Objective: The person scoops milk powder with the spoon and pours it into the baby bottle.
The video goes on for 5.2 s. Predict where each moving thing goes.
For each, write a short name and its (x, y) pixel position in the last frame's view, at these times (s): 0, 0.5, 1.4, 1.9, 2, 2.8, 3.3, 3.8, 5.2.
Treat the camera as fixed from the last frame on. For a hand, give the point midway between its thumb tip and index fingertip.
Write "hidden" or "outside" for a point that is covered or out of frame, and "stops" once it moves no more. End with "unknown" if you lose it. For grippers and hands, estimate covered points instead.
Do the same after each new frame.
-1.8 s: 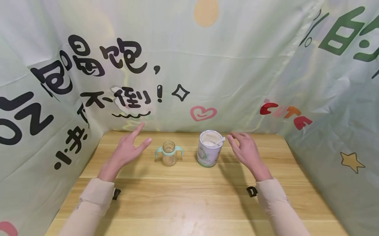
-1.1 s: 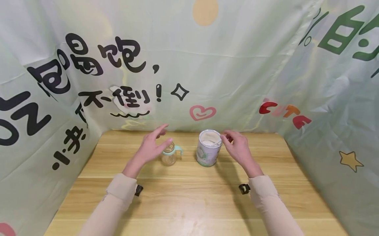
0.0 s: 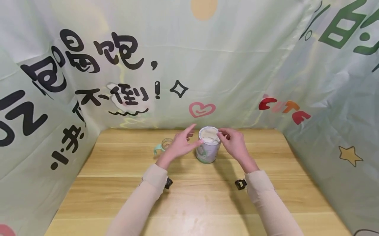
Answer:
white plastic measuring spoon: (216, 138) (216, 138) (217, 137) (217, 135) (216, 135) (217, 133) (216, 131) (208, 130) (182, 136)
left hand: (203, 132) (208, 134) (209, 136) (209, 136) (209, 136) (208, 136) (204, 132) (189, 131) (171, 144)
right hand: (221, 133) (222, 133) (226, 130) (229, 129) (230, 130) (232, 129) (231, 126) (223, 125) (195, 130)

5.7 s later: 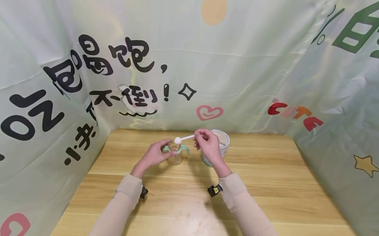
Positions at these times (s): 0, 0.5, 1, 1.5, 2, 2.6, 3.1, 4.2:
right hand: (198, 134) (196, 135) (195, 136) (194, 137) (193, 139) stops

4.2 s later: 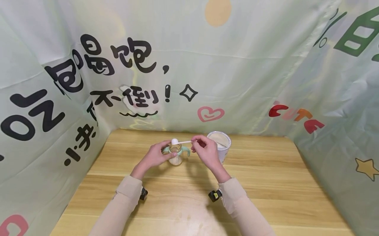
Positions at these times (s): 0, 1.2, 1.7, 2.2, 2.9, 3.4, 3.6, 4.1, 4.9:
white plastic measuring spoon: (182, 142) (185, 141) (188, 139) (195, 135) (213, 134) (220, 134) (222, 135) (228, 138) (227, 139)
left hand: (177, 148) (178, 148) (178, 148) (181, 146) (196, 139) (205, 138) (209, 139) (217, 140) (218, 140)
right hand: (195, 142) (198, 138) (201, 136) (209, 133) (228, 132) (235, 132) (237, 133) (242, 135) (238, 137)

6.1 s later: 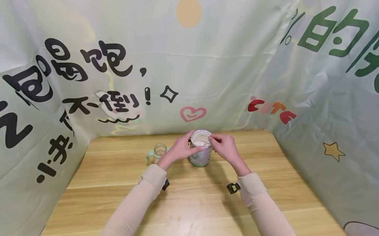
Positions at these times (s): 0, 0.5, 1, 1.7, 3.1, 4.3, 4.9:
white plastic measuring spoon: (206, 140) (207, 140) (208, 140) (207, 140) (208, 137) (200, 132) (191, 133)
left hand: (202, 138) (202, 138) (202, 138) (202, 138) (202, 138) (187, 135) (177, 139)
right hand: (212, 139) (212, 138) (214, 137) (217, 135) (219, 132) (211, 127) (203, 127)

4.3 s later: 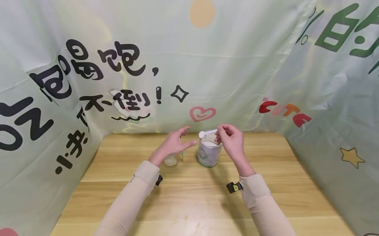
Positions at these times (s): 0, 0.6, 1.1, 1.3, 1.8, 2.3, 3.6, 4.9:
white plastic measuring spoon: (209, 132) (200, 133) (193, 134) (190, 135) (184, 137) (180, 139) (176, 141) (176, 142)
left hand: (196, 135) (186, 138) (180, 141) (178, 141) (175, 144) (173, 147) (172, 150) (172, 150)
right hand: (221, 128) (212, 127) (204, 129) (201, 130) (195, 133) (191, 135) (186, 138) (187, 141)

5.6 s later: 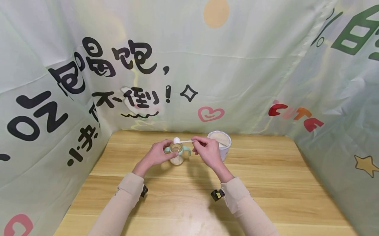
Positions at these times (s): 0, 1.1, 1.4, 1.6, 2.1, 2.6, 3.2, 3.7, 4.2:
white plastic measuring spoon: (184, 141) (185, 142) (186, 142) (186, 142) (189, 140) (195, 138) (204, 136) (212, 134) (219, 135)
left hand: (179, 149) (179, 149) (179, 149) (179, 149) (181, 146) (185, 143) (193, 142) (198, 141) (203, 139)
right hand: (195, 141) (197, 140) (198, 139) (199, 139) (201, 137) (207, 135) (217, 134) (226, 133) (232, 134)

